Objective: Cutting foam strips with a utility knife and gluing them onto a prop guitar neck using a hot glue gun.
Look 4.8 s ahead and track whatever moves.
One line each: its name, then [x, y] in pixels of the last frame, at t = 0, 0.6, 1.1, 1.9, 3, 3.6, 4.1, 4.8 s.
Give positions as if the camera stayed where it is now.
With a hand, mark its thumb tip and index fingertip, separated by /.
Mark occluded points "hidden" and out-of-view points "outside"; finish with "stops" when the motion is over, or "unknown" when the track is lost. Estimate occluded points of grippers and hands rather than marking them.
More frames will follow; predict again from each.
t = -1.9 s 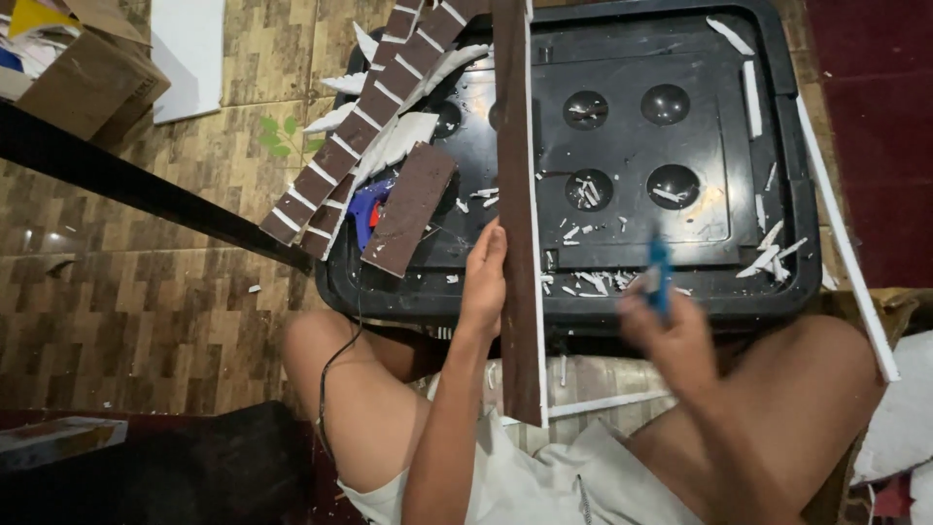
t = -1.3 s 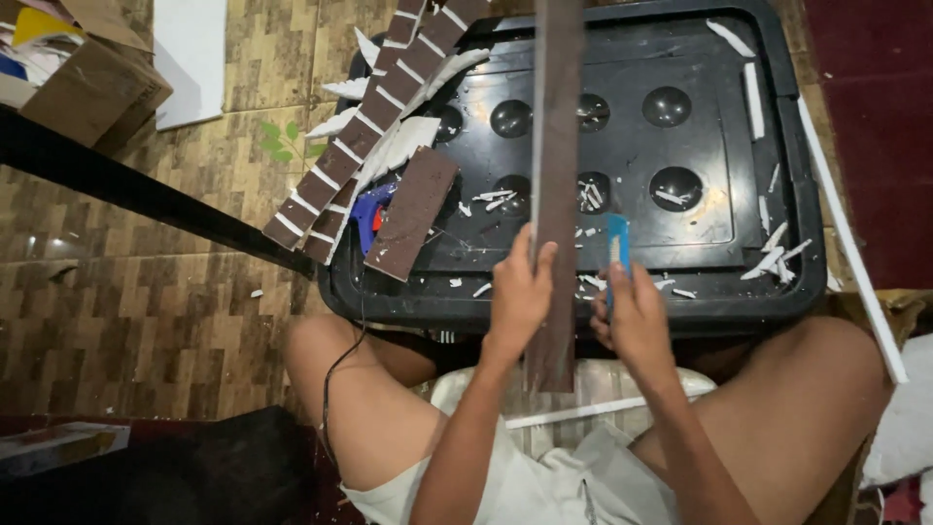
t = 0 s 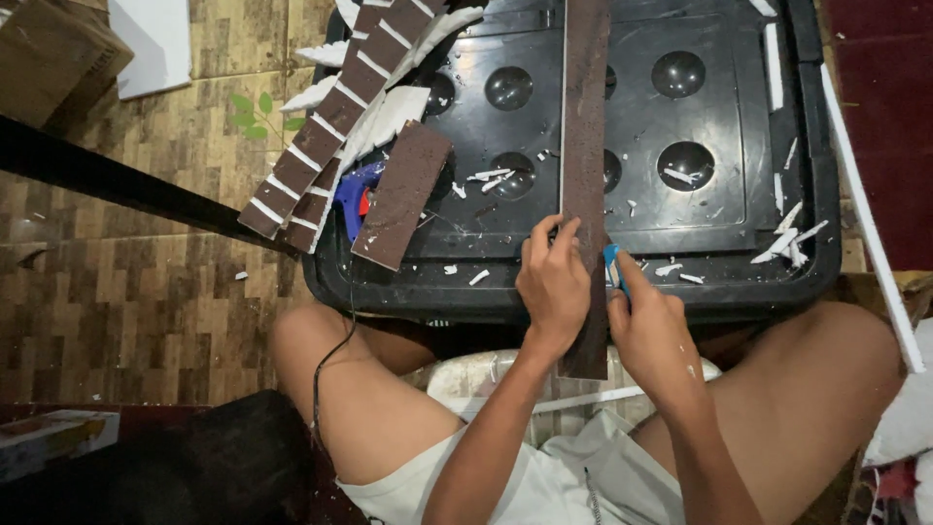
long brown foam-backed strip: [585, 157] [583, 161] [589, 171] [591, 174] [593, 179] [595, 182] [601, 164] [602, 173]
blue utility knife: [617, 273] [612, 284] [616, 310] [623, 352] [625, 402] [624, 417] [718, 261] [677, 236]
thin white foam offcut: hidden hidden hidden hidden [629, 367] [633, 374] [631, 343] hidden
left hand: [571, 244]/[579, 225] [569, 244]/[578, 224] [576, 241]/[583, 219] [577, 247]/[586, 220] [581, 242]/[588, 221] [580, 240]/[587, 220] [599, 244]/[572, 214] [592, 242]/[571, 210]
right hand: [619, 298]/[617, 253] [620, 323]/[617, 278] [625, 354]/[625, 305] [623, 413]/[629, 356] [628, 468]/[635, 403] [635, 488]/[636, 419] [711, 285]/[723, 244] [793, 268]/[812, 256]

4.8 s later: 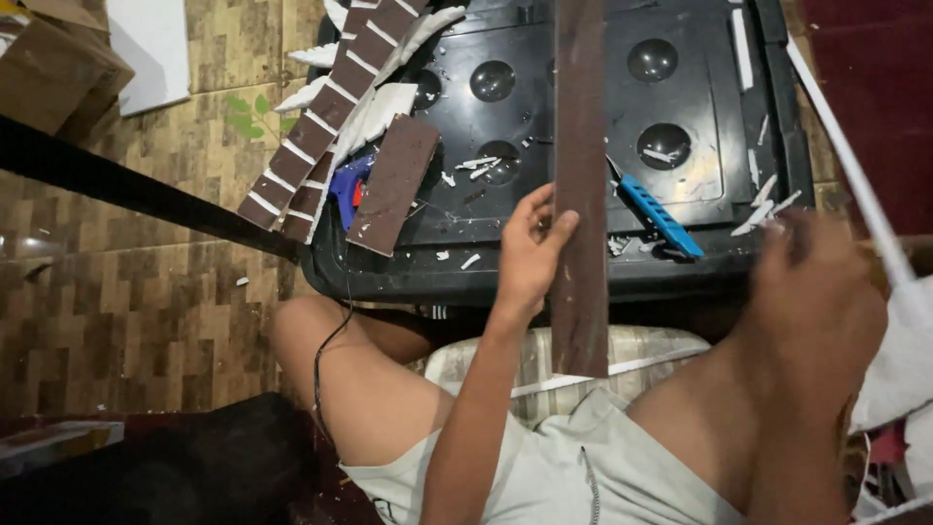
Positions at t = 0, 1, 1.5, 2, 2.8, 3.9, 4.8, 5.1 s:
long brown foam-backed strip: [580, 149] [574, 145] [578, 148] [576, 153] [506, 138] [511, 155] [522, 131] [526, 129]
blue utility knife: [656, 213] [656, 213] [656, 213] [656, 213] [656, 213] [656, 213] [656, 213] [638, 197]
thin white foam offcut: hidden hidden hidden hidden [628, 299] [555, 304] [597, 295] [597, 295]
left hand: [575, 215]/[554, 188] [560, 204]/[545, 175] [562, 208]/[552, 180] [557, 209]/[548, 180] [502, 200]/[484, 170] [494, 200]/[491, 179] [518, 203]/[497, 176] [520, 203]/[503, 177]
right hand: [766, 227]/[784, 215] [603, 263]/[596, 245] [602, 268]/[597, 247] [601, 273]/[596, 251] [633, 292]/[628, 257] [560, 312]/[550, 304] [610, 245]/[608, 237] [634, 213]/[643, 188]

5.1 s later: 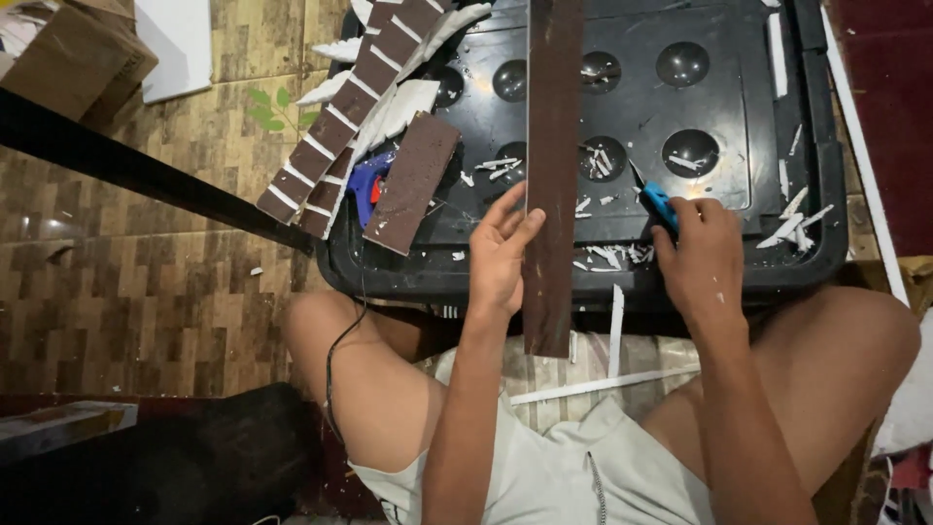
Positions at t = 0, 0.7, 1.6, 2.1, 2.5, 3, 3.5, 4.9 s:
long brown foam-backed strip: [553, 137] [598, 155] [576, 242] [600, 286] [593, 286] stops
blue utility knife: [666, 213] [640, 225] [638, 252] [651, 150] [622, 120] [607, 110] [599, 107] [592, 104]
left hand: [541, 214]/[525, 185] [573, 224]/[569, 198] [574, 217]/[572, 211] [580, 253]/[544, 250] [576, 178]/[560, 147] stops
right hand: [661, 229]/[672, 204] [602, 213]/[616, 217] [616, 238]/[615, 229] [631, 162]/[642, 132] [615, 137]/[615, 104] [602, 131]/[601, 96] [593, 128]/[595, 90] [594, 124]/[593, 95]

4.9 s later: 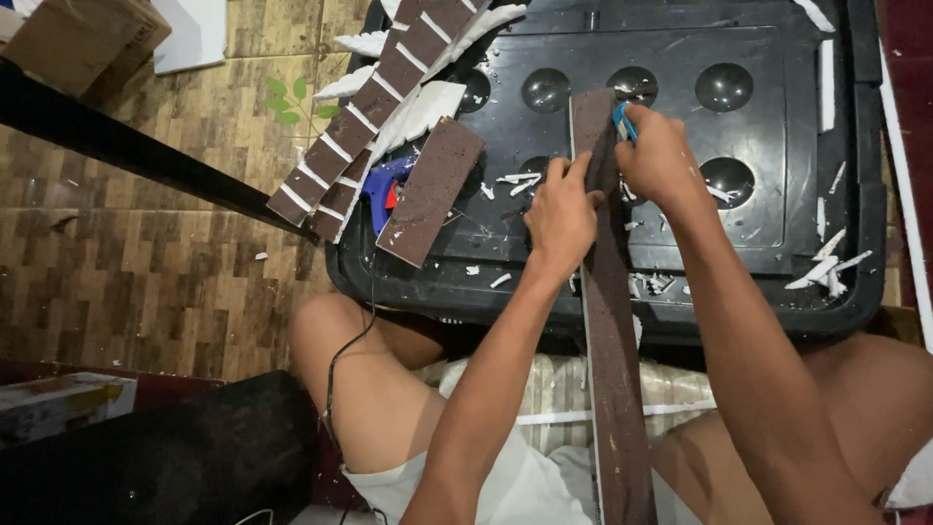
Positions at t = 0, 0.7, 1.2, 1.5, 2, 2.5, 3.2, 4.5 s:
long brown foam-backed strip: [609, 306] [609, 305] [608, 305] [608, 306] [611, 326] [668, 215] [703, 193] [664, 223]
blue utility knife: [627, 125] [632, 147] [635, 162] [635, 177] [707, 240] [770, 304] stops
left hand: [597, 196]/[585, 159] [596, 196]/[585, 159] [596, 195]/[584, 157] [597, 195]/[584, 158] [634, 215]/[589, 163] [789, 142]/[806, 5] [771, 206]/[776, 66] [739, 195]/[687, 68]
right hand: [625, 143]/[625, 113] [628, 170]/[628, 131] [629, 184]/[632, 146] [633, 196]/[633, 158] [698, 261]/[717, 225] outside outside outside

